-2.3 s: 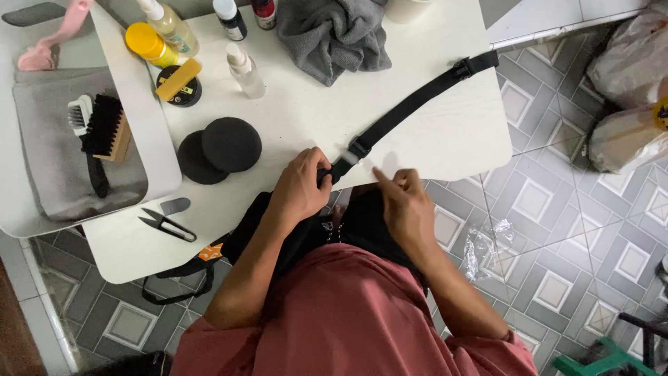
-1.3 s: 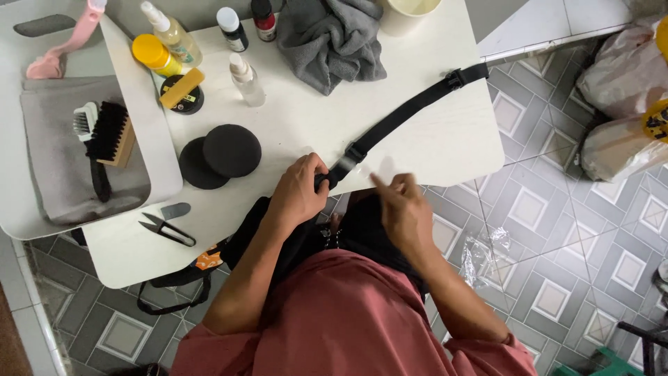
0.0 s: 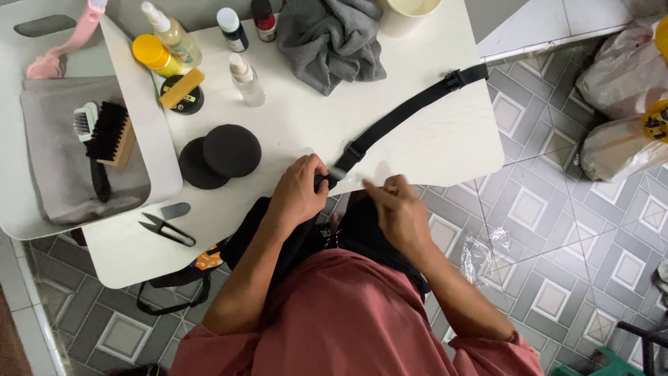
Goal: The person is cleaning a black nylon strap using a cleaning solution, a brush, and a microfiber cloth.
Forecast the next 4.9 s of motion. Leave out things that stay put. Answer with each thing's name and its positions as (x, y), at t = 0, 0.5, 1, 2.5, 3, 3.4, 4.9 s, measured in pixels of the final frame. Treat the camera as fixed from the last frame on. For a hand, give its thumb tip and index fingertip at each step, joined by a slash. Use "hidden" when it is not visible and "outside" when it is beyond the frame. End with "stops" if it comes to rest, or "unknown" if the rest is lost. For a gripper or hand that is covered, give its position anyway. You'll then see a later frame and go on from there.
clear toothbrush: (363, 183) (378, 167) (363, 181) (384, 160) (394, 151) (391, 153) (381, 162)
left hand: (323, 182)/(322, 176) (323, 182)/(323, 176) (323, 182)/(322, 176) (322, 181)/(337, 164) (322, 182)/(337, 163) (323, 181)/(338, 163) (324, 181)/(321, 166)
right hand: (374, 194)/(365, 188) (390, 183)/(380, 171) (377, 198)/(365, 186) (391, 178)/(383, 164) (400, 172)/(392, 159) (401, 170)/(391, 158) (392, 181)/(384, 165)

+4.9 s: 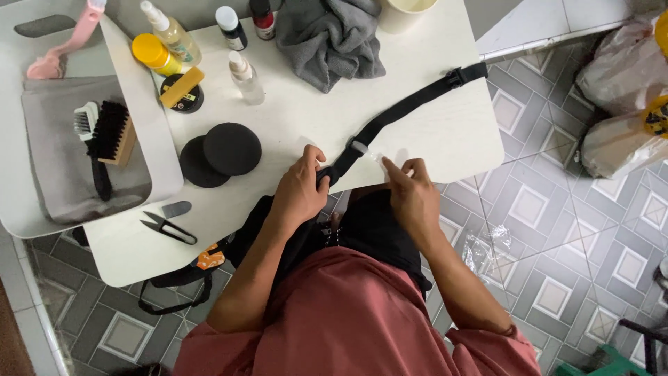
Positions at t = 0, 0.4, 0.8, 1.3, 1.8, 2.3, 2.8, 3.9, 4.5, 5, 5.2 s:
black nylon strap of a purple bag: (395, 113) (393, 114) (393, 114) (392, 113) (394, 113) (394, 113) (395, 116) (398, 141) (405, 137) (393, 134) (389, 129)
clear toothbrush: (382, 159) (379, 164) (364, 179) (383, 162) (373, 173) (366, 170) (401, 152) (404, 134) (421, 107) (406, 107) (406, 91)
left hand: (325, 178)/(322, 163) (324, 178)/(321, 162) (323, 177)/(320, 163) (324, 178)/(319, 163) (325, 178)/(321, 163) (325, 178)/(321, 164) (335, 182)/(325, 171) (328, 184)/(332, 194) (319, 178)/(326, 199) (312, 176)/(317, 176) (310, 176)/(317, 169)
right hand: (393, 177)/(385, 162) (388, 182)/(379, 169) (374, 192)/(365, 185) (396, 178)/(386, 167) (384, 187)/(375, 178) (376, 186)/(366, 173) (406, 161)/(401, 145) (407, 150)/(398, 132) (430, 112)/(425, 118) (418, 108)/(407, 96) (421, 93)/(412, 81)

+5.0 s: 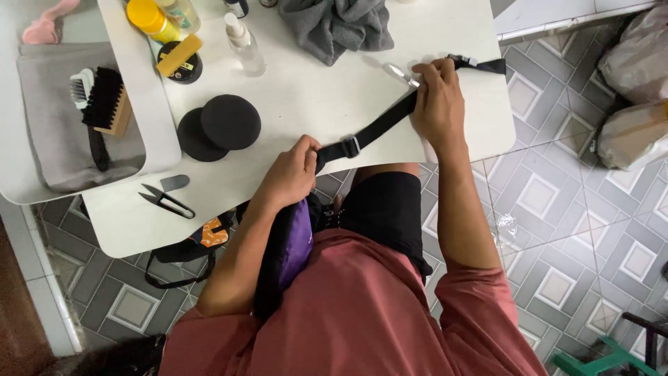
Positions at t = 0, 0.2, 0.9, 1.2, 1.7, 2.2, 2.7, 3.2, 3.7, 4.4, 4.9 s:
black nylon strap of a purple bag: (399, 111) (394, 105) (396, 113) (397, 112) (397, 111) (382, 119) (389, 115) (373, 121) (394, 113) stops
clear toothbrush: (413, 81) (414, 63) (390, 139) (382, 144) (382, 142) (357, 83) (338, 77) stops
small clear spray bottle: (246, 48) (246, 48) (246, 48) (246, 48) (246, 48) (246, 48) (246, 48) (380, 156) (358, 159) (395, 138) (253, 43)
right hand: (427, 84)/(415, 70) (430, 67)/(421, 53) (396, 151)/(389, 140) (394, 154)/(389, 156) (396, 149)/(394, 156) (373, 92)/(363, 79) (231, 58)/(241, 17) (368, 161)/(390, 83) (358, 173)/(352, 137) (384, 153)/(394, 114) (243, 56)/(247, 2)

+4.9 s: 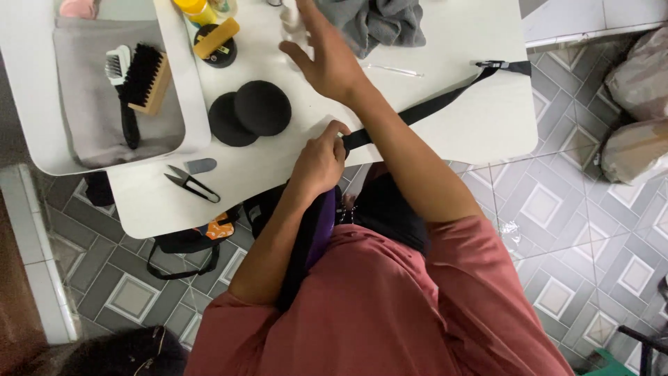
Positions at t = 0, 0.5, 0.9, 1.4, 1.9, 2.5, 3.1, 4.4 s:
black nylon strap of a purple bag: (421, 111) (422, 109) (400, 120) (419, 134) (432, 123) (433, 117) (430, 120) (430, 111)
clear toothbrush: (385, 69) (385, 69) (390, 74) (421, 116) (421, 125) (425, 122) (406, 132) (413, 119)
left hand: (336, 145)/(345, 136) (337, 143)/(347, 135) (361, 142)/(349, 141) (359, 145)/(351, 139) stops
right hand: (283, 42)/outside (300, 68)/(306, 7) (397, 84)/(403, 82) (434, 130)/(426, 124) (436, 137)/(423, 131) (439, 133)/(425, 129) (415, 142)/(408, 145) (423, 130)/(416, 130)

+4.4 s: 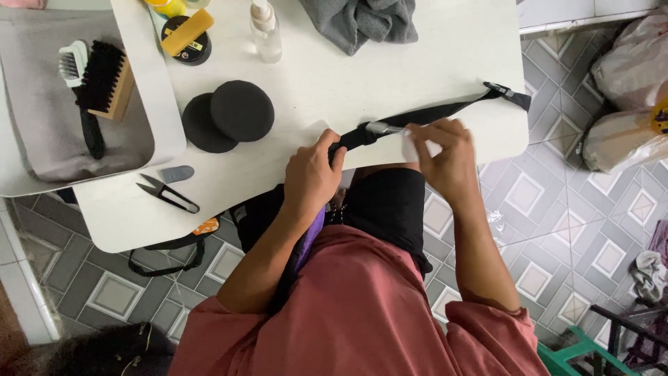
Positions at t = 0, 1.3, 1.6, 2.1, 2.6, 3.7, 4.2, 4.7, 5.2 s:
black nylon strap of a purple bag: (421, 116) (405, 122) (430, 116) (415, 122) (419, 123) (451, 130) (425, 127) (381, 134) (342, 144)
clear toothbrush: (404, 131) (410, 110) (336, 77) (333, 80) (333, 80) (333, 80) (333, 80) (335, 79) (280, 82)
dark gray microfiber cloth: (360, 19) (360, 19) (360, 19) (403, 28) (344, 108) (386, 102) (510, 105) (464, 107) (464, 107)
left hand: (344, 153)/(337, 146) (343, 153)/(337, 144) (342, 152)/(336, 144) (338, 158)/(336, 144) (332, 154)/(325, 161) (336, 149)/(333, 150) stops
right hand: (413, 135)/(406, 136) (419, 117)/(417, 119) (346, 79)/(339, 68) outside (344, 149)/(338, 131) (361, 168)/(364, 135) (545, 118)/(541, 128) (357, 79)/(347, 50) (338, 105)/(332, 64)

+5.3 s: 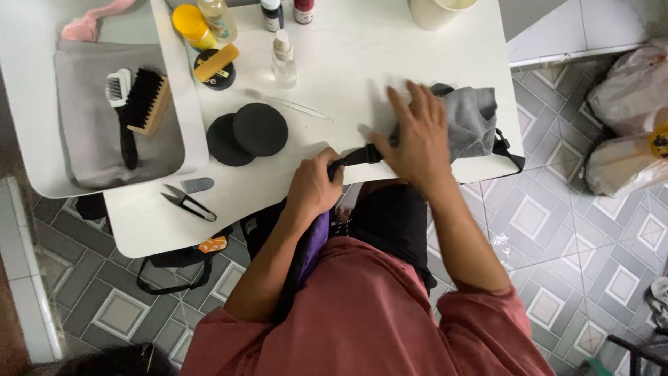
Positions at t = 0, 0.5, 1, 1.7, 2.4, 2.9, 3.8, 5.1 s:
black nylon strap of a purple bag: (371, 154) (429, 158) (432, 157) (445, 128) (451, 109) (420, 121) (409, 129) (438, 180)
dark gray microfiber cloth: (462, 122) (562, 145) (515, 196) (536, 112) (415, 151) (461, 127) (457, 117) (428, 69)
left hand: (342, 169)/(340, 166) (343, 167)/(339, 169) (346, 174)/(342, 172) (362, 188)/(350, 181) (346, 164)/(336, 182) (346, 162)/(337, 184) (349, 161)/(339, 184) (370, 248)/(366, 265)
right hand: (370, 137)/(390, 89) (612, 154)/(637, 121) (511, 175)/(520, 167) (543, 81)/(549, 69) (363, 168)/(353, 149) (473, 107)/(477, 96) (472, 91)/(475, 81) (466, 158)/(467, 124)

